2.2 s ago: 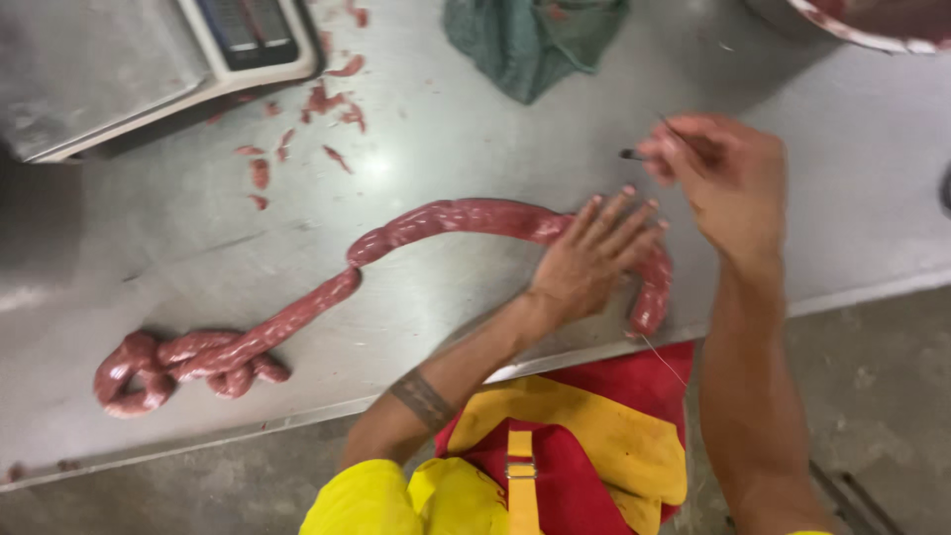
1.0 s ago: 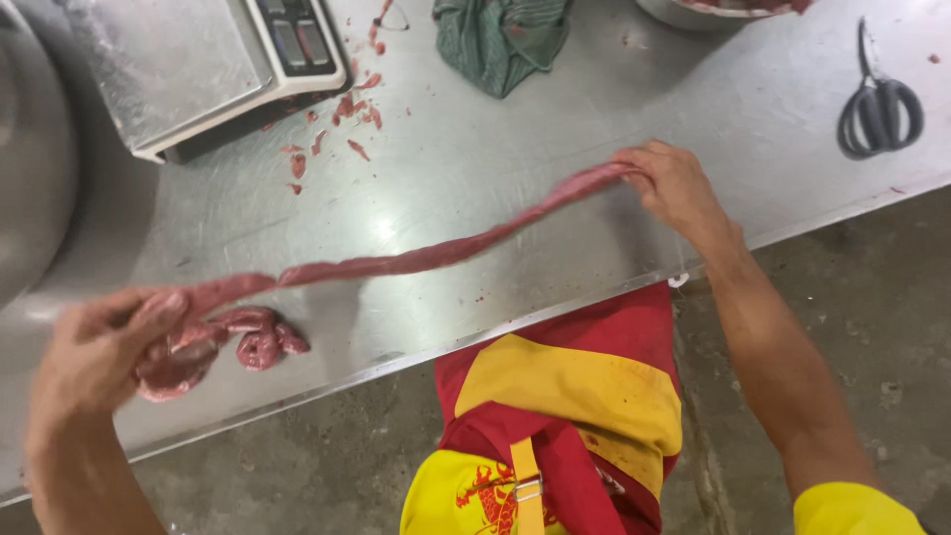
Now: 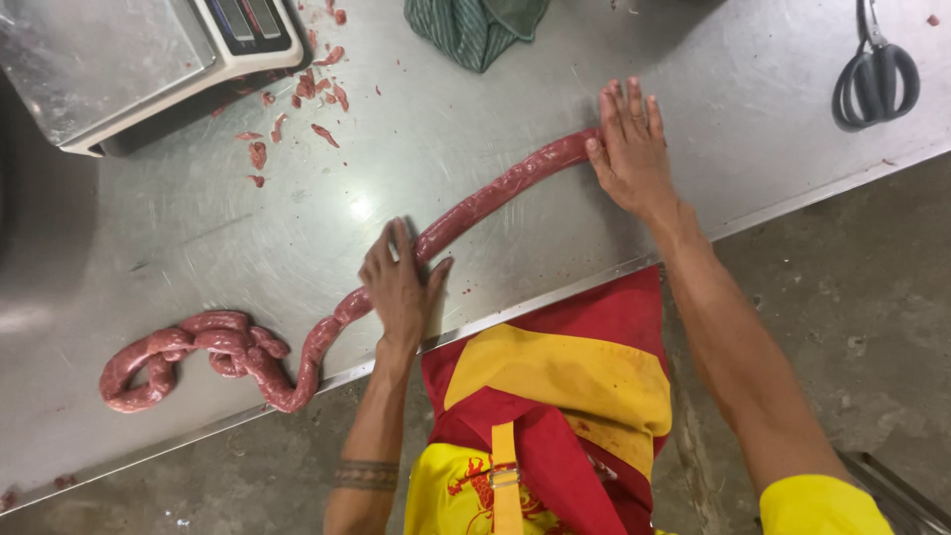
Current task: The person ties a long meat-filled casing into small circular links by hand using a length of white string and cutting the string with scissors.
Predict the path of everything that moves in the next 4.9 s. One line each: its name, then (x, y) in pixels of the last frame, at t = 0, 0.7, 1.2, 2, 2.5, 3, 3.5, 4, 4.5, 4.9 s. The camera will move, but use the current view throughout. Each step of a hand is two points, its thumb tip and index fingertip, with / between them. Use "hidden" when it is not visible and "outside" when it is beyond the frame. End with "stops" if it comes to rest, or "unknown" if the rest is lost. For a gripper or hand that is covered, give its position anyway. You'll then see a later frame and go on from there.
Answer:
long meat-filled sausage casing: (379, 285) (406, 273) (439, 274) (436, 279) (425, 275) (435, 282) (421, 286) (413, 284) (409, 288) (401, 288)
length of white string: (623, 224) (623, 224) (800, 163) (772, 216) (702, 297) (722, 182) (711, 286) (717, 253) (694, 240) (675, 287)
left hand: (439, 256)/(414, 227) (618, 191)/(622, 137) (653, 156)/(656, 129) (630, 163)/(642, 127) (619, 177)/(651, 172) (614, 176)/(623, 122) (599, 176)/(612, 152) (584, 195)/(606, 188) (562, 170)/(563, 140) (559, 191)/(581, 181)
right hand: (574, 147)/(588, 93) (706, 150)/(720, 118) (791, 250)/(827, 226) (628, 188)/(636, 147) (770, 426)/(760, 416) (691, 200)/(725, 173) (808, 431)/(797, 414) (867, 400)/(883, 381) (588, 281)/(615, 221) (770, 421)/(775, 391)

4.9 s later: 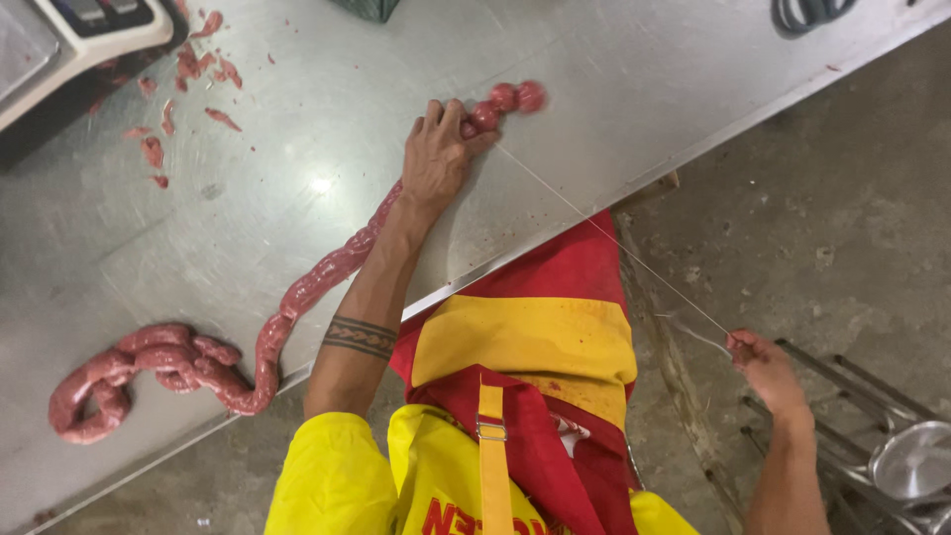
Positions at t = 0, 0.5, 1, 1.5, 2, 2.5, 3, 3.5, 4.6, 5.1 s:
long meat-filled sausage casing: (321, 276) (323, 275) (318, 277) (317, 275) (324, 270) (347, 262) (387, 251) (386, 235) (386, 241) (394, 247)
length of white string: (612, 241) (615, 173) (583, 272) (522, 175) (569, 266) (617, 263) (666, 260) (671, 152) (605, 171) (519, 211)
left hand: (480, 150)/(502, 135) (465, 154)/(451, 96) (458, 160)/(481, 138) (456, 169)/(435, 112) (463, 170)/(473, 141) (396, 239)/(372, 212) (506, 134)/(527, 104) (499, 136)/(530, 103) (489, 160)/(513, 126) (488, 147)/(489, 144)
right hand: (725, 362)/(729, 332) (502, 129)/(506, 131) (713, 393)/(703, 376) (539, 146)/(548, 132) (716, 382)/(700, 369) (524, 174)/(532, 133) (728, 339)/(710, 320) (863, 234)/(895, 208) (853, 246)/(884, 229) (564, 274)/(576, 207)

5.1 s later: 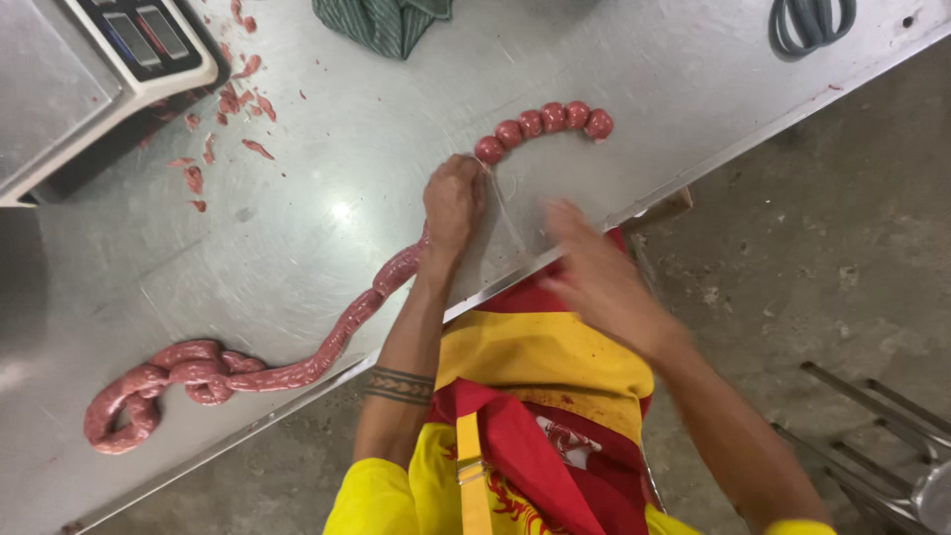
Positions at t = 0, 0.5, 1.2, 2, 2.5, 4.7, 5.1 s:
long meat-filled sausage casing: (395, 272) (392, 256) (401, 253) (401, 266) (393, 266) (298, 210) (313, 195)
length of white string: (513, 230) (648, 205) (652, 293) (524, 223) (619, 287) (522, 173) (522, 173)
left hand: (480, 172)/(481, 169) (493, 186)/(493, 186) (498, 174)/(497, 177) (502, 155)/(487, 152) (504, 193)/(496, 157) (314, 220)/(289, 211) (458, 95)/(427, 98)
right hand: (561, 289)/(566, 224) (859, 286)/(881, 269) (737, 432)/(722, 417) (542, 311)/(551, 239) (757, 373)/(763, 341) (569, 49)/(562, 15) (582, 44)/(577, 15)

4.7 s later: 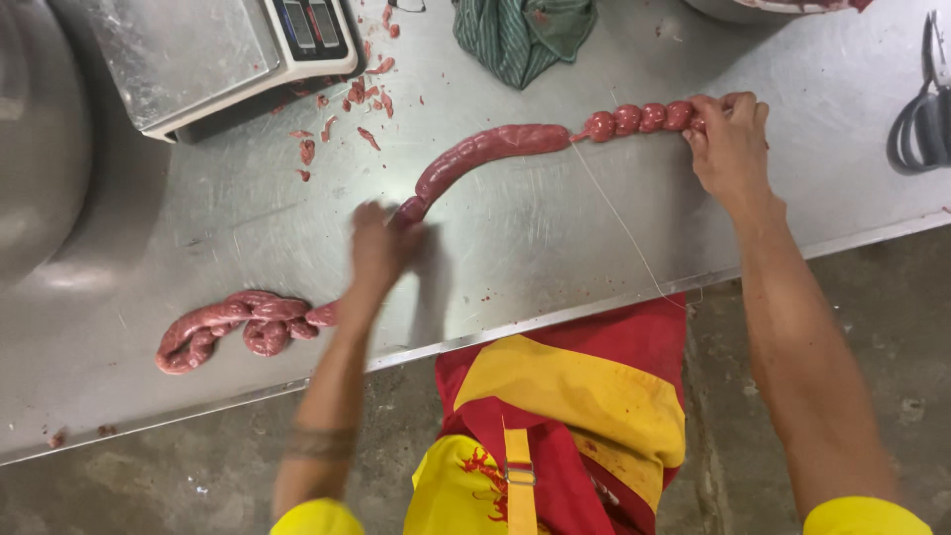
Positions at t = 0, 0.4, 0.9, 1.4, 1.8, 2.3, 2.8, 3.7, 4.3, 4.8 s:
long meat-filled sausage casing: (413, 208) (421, 199) (415, 213) (424, 226) (430, 245) (450, 254) (449, 250) (468, 247) (482, 225) (471, 245)
length of white string: (624, 227) (624, 227) (624, 227) (624, 227) (624, 227) (624, 227) (696, 222) (764, 224) (685, 343) (714, 234)
left hand: (424, 221)/(404, 207) (576, 149)/(546, 144) (494, 181)/(476, 175) (460, 221)/(432, 237) (435, 264)/(421, 279) (447, 287)/(434, 281) (575, 204)/(595, 176) (562, 192)/(560, 142) (553, 202)/(572, 198) (531, 208)/(529, 158)
right hand: (690, 136)/(693, 107) (701, 135)/(705, 110) (709, 134)/(711, 112) (711, 128)/(714, 106) (707, 130)/(715, 100) (445, 234)/(443, 184) (735, 269)/(758, 263) (656, 168)/(653, 156) (848, 522)/(864, 496) (593, 200)/(598, 184)

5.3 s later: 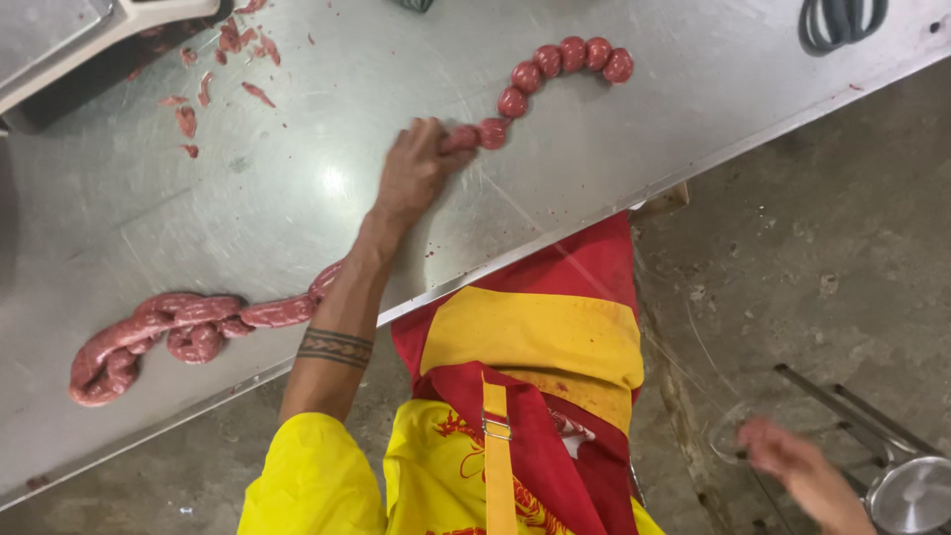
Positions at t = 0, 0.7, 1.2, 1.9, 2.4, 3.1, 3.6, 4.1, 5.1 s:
long meat-filled sausage casing: (398, 193) (398, 204) (395, 202) (384, 144) (373, 163) (383, 176) (366, 195) (357, 175) (337, 213)
length of white string: (594, 279) (549, 233) (642, 306) (599, 150) (638, 155) (590, 281) (593, 148) (558, 260) (519, 230)
left hand: (446, 157)/(474, 142) (433, 164)/(413, 119) (442, 193)/(454, 185) (423, 122)/(438, 106) (410, 141)/(403, 68) (410, 138)/(402, 92) (403, 182)/(386, 124) (383, 150)/(373, 129) (310, 292)/(268, 271)
right hand: (768, 436)/(761, 410) (482, 281)/(465, 214) (743, 389)/(741, 369) (680, 223)/(702, 209) (873, 135)/(838, 120) (763, 421)/(750, 415) (749, 95)/(774, 73) (650, 335)/(640, 317) (568, 222)/(580, 172)

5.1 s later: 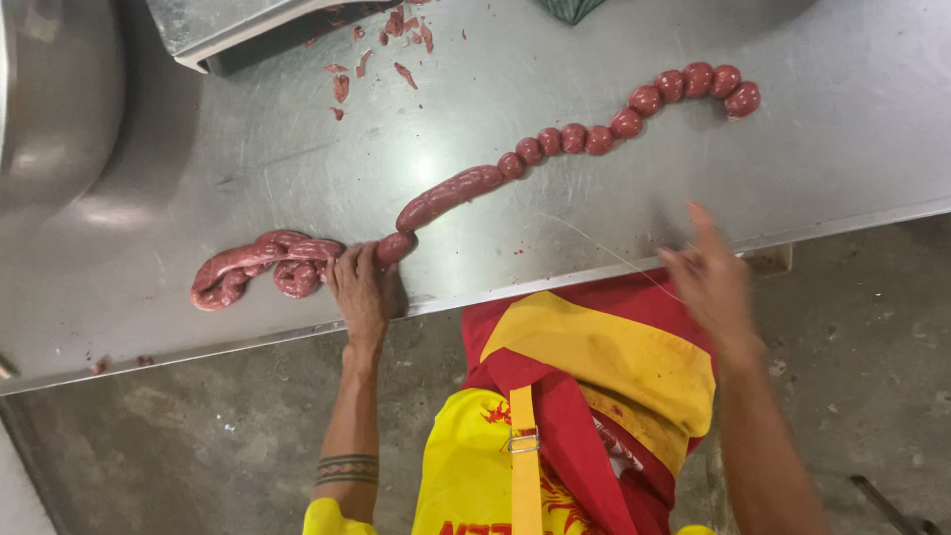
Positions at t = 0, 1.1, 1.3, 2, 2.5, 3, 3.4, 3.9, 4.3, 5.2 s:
long meat-filled sausage casing: (443, 198) (465, 134) (476, 144) (463, 131) (468, 136) (460, 129) (475, 147) (467, 150) (472, 139) (465, 147)
length of white string: (609, 253) (672, 290) (708, 282) (683, 235) (757, 191) (583, 230) (742, 435) (646, 259) (659, 275) (723, 194)
left hand: (400, 263)/(370, 235) (510, 136)/(540, 126) (513, 140)/(545, 121) (514, 130)/(529, 118) (504, 135)/(503, 68) (493, 119)/(482, 94) (513, 160)/(535, 147) (487, 141)/(485, 141) (504, 129)/(498, 135) (491, 156)/(499, 145)
right hand: (665, 256)/(692, 209) (798, 444)/(787, 427) (921, 460)/(926, 451) (823, 351)/(837, 350) outside (637, 312)/(649, 266) (866, 500)/(852, 496) (775, 128)/(857, 87) (797, 236)/(837, 208) (528, 144)/(519, 113)

